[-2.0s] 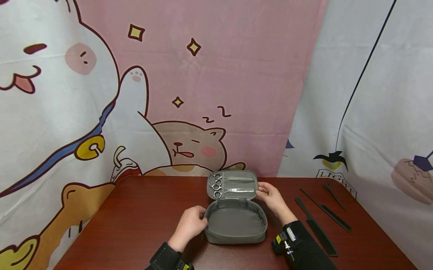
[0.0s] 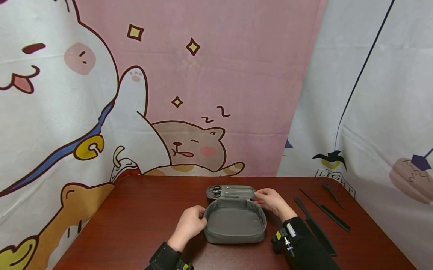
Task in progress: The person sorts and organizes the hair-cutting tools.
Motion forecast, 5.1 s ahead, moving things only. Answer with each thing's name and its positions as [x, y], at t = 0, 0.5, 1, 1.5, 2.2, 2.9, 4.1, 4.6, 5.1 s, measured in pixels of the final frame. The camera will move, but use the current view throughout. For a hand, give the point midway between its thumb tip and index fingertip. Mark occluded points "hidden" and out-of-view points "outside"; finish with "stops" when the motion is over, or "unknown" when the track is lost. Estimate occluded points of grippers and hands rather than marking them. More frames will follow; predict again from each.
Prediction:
wide black handled comb: [315, 227] [315, 227] [315, 227] [315, 227] [315, 227] [315, 227] [315, 227] [311, 224] [307, 221]
right hand: [258, 195] [262, 194] [271, 194] [279, 196] [294, 202] [307, 211] [316, 226] unknown

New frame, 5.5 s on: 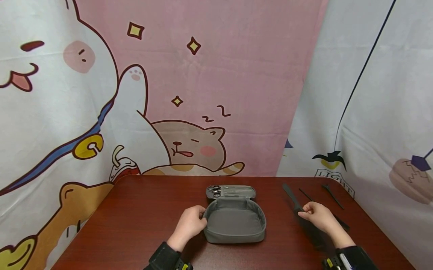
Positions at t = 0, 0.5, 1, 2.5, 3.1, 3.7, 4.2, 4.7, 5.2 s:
wide black handled comb: [304, 218] [291, 214] [279, 211] [241, 209] [239, 214] [238, 216] [235, 214] [232, 208] [233, 202]
left hand: [208, 217] [208, 217] [211, 205] [238, 206] [237, 216] [237, 217] [235, 214] [231, 210] [230, 207]
right hand: [304, 213] [293, 211] [281, 208] [250, 213] [246, 216] [243, 217] [248, 202] [262, 189] [264, 194]

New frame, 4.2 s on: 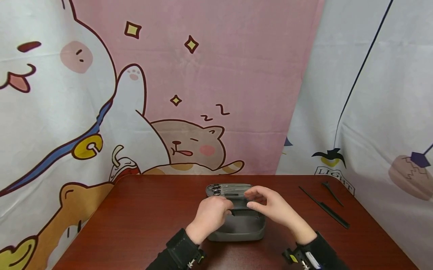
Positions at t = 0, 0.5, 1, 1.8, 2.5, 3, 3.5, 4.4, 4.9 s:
wide black handled comb: [234, 212] [232, 207] [232, 201] [232, 207] [232, 212] [233, 216] [234, 219] [235, 221] [235, 222]
left hand: [234, 213] [230, 209] [230, 205] [229, 212] [228, 216] [229, 217] [231, 219] stops
right hand: [248, 200] [261, 188] [263, 193] [263, 208] [265, 214] [266, 215] stops

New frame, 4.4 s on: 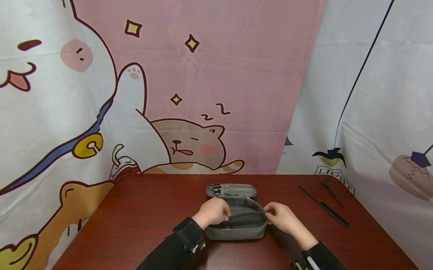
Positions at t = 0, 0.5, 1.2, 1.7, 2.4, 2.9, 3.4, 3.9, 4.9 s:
left hand: [231, 220] [231, 221] [228, 220] [228, 220] [227, 221] [230, 220] [229, 208] [220, 204] [211, 212]
right hand: [268, 215] [268, 215] [268, 215] [268, 216] [267, 215] [266, 214] [264, 205] [271, 202] [296, 202]

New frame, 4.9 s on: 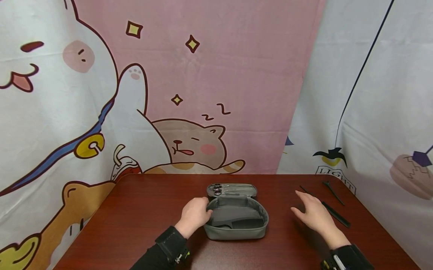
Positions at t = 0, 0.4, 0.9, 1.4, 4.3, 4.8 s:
right hand: [297, 202] [309, 202] [320, 204] [327, 208] unknown

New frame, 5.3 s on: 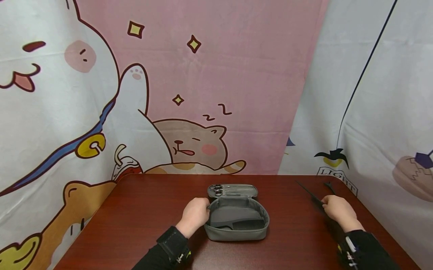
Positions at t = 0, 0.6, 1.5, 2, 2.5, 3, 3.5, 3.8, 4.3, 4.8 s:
black rat-tail comb: [322, 205] [303, 196] [281, 193] [270, 197] [258, 201] [249, 204] [243, 207] [241, 209] stops
left hand: [210, 212] [210, 212] [219, 196] [228, 193] [238, 194] [242, 199] [243, 203] [241, 207] [238, 211] [235, 209]
right hand: [328, 206] [311, 200] [291, 200] [280, 203] [268, 207] [261, 212] [257, 214] [255, 216] [254, 215] [254, 202]

